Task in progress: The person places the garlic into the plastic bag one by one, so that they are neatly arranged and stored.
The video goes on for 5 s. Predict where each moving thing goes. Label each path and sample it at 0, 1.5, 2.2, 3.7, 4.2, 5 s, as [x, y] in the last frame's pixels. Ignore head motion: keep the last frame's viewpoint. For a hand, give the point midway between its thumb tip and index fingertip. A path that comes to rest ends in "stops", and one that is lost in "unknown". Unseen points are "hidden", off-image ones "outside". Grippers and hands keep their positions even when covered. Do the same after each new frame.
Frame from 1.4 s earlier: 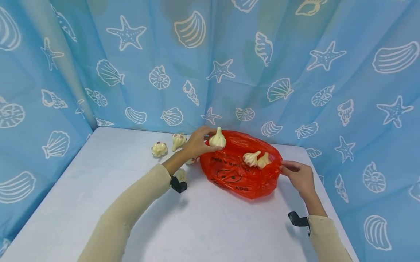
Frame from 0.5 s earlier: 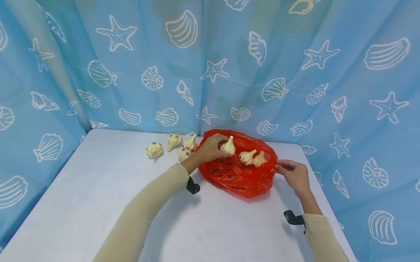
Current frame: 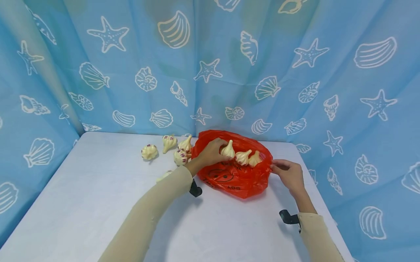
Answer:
left hand: [232, 150] [232, 153] [233, 152] [215, 142] [204, 136] [195, 140]

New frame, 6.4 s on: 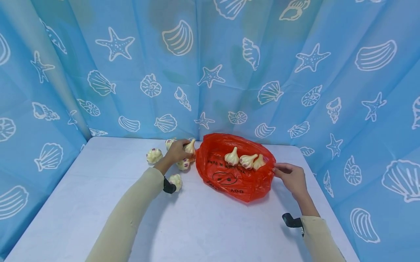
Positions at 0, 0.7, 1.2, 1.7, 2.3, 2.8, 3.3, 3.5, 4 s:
white garlic bulb: [190, 148] [189, 147] [190, 143] [192, 136] [198, 129] [213, 130] [224, 135] [223, 139] [220, 146]
left hand: [196, 148] [196, 146] [196, 143] [199, 135] [204, 129] [218, 129] [229, 135] [229, 138] [225, 144]

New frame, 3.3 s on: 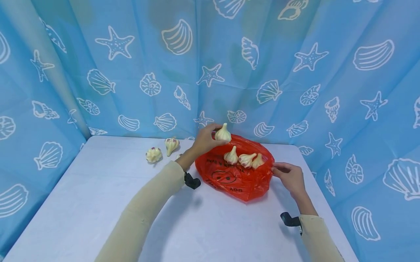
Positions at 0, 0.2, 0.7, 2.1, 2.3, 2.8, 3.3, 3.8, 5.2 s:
white garlic bulb: [223, 135] [222, 138] [219, 146] [218, 151] stops
left hand: [228, 134] [228, 137] [225, 144] [223, 150] [223, 150] [223, 151] [223, 151] [223, 149] [208, 136]

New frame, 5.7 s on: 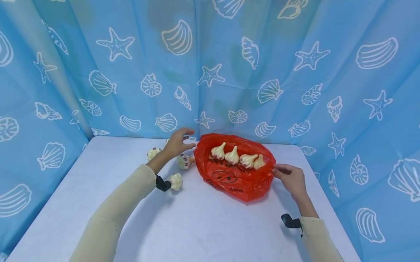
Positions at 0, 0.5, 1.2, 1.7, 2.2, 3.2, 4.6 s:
left hand: [199, 139] [186, 141] [183, 143] [184, 142] [180, 144] [187, 150] [182, 145]

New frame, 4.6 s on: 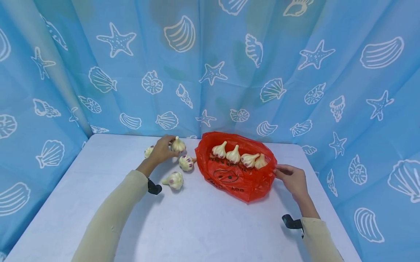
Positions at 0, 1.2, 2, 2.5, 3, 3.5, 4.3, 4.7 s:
purple-streaked garlic bulb: [178, 146] [184, 139] [201, 140] [214, 142] [220, 152] [221, 160] [217, 164] [215, 165]
left hand: [183, 144] [188, 139] [205, 139] [217, 142] [222, 151] [224, 159] [220, 162] [219, 162]

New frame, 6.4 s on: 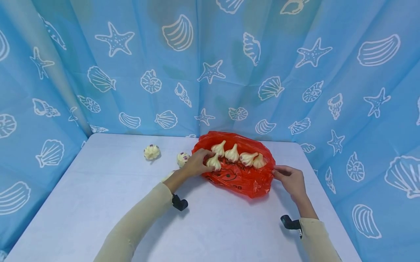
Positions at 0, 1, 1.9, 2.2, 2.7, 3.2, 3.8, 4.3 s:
left hand: [218, 160] [201, 146] [168, 140] [157, 141] [153, 145] [156, 147] [157, 147] [159, 143]

